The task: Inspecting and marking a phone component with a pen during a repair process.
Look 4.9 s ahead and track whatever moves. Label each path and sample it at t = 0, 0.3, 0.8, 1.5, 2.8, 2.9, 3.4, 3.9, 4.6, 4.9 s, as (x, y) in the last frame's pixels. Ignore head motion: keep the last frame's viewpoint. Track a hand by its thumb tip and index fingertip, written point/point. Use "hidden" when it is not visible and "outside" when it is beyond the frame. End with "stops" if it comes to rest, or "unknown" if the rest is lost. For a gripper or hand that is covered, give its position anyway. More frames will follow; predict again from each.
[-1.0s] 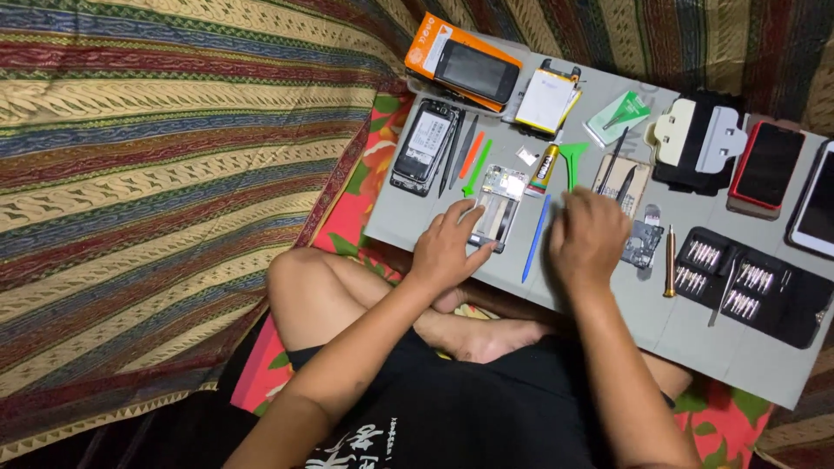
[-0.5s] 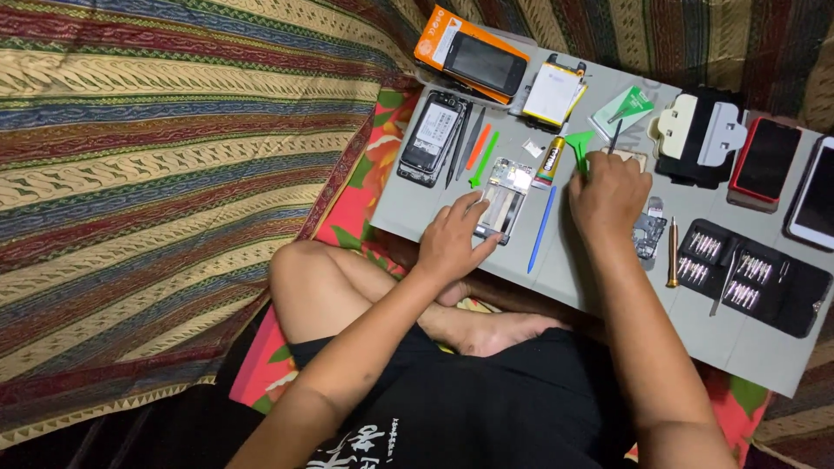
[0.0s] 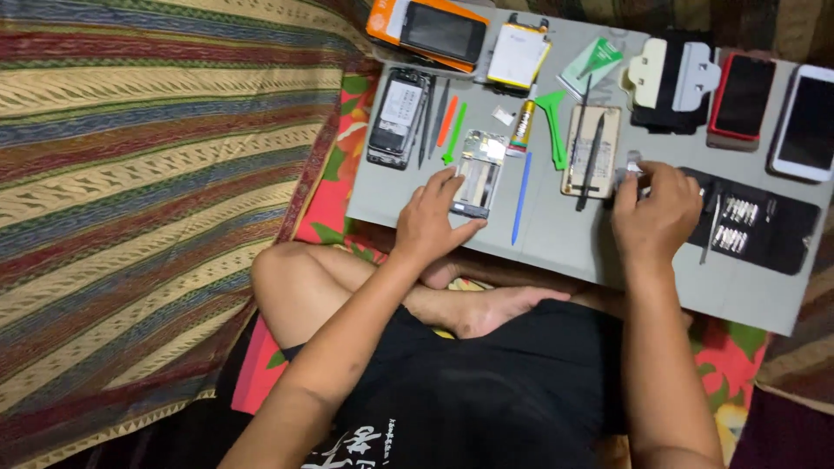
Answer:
large green plastic scraper: (554, 128) (554, 128) (554, 128) (554, 128) (567, 122) (565, 125) (546, 160) (533, 160) stops
blue pry stick: (520, 199) (520, 199) (520, 199) (521, 171) (519, 192) stops
small translucent tape strip: (635, 159) (635, 159) (635, 159) (635, 159) (635, 159) (635, 159) (635, 159) (633, 151) (518, 164) (469, 169)
right hand: (633, 178)/(642, 167) (618, 195)/(626, 192) (581, 184)/(593, 186) (532, 182)/(542, 186) (580, 133)/(566, 130) (579, 135)/(564, 133) (545, 172)/(555, 168) (634, 150)/(655, 161) (590, 123)/(590, 117) (483, 170)/(482, 160)

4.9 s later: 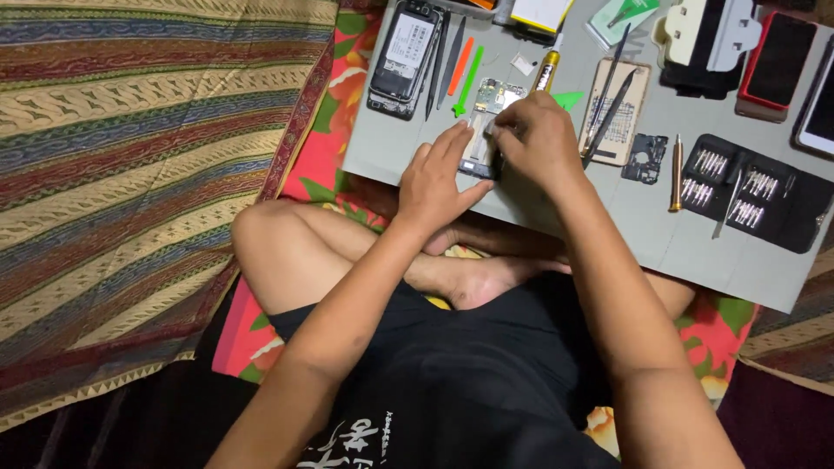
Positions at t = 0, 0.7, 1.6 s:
right hand: (501, 133)/(500, 121) (490, 134)/(488, 131) (490, 143)/(484, 133)

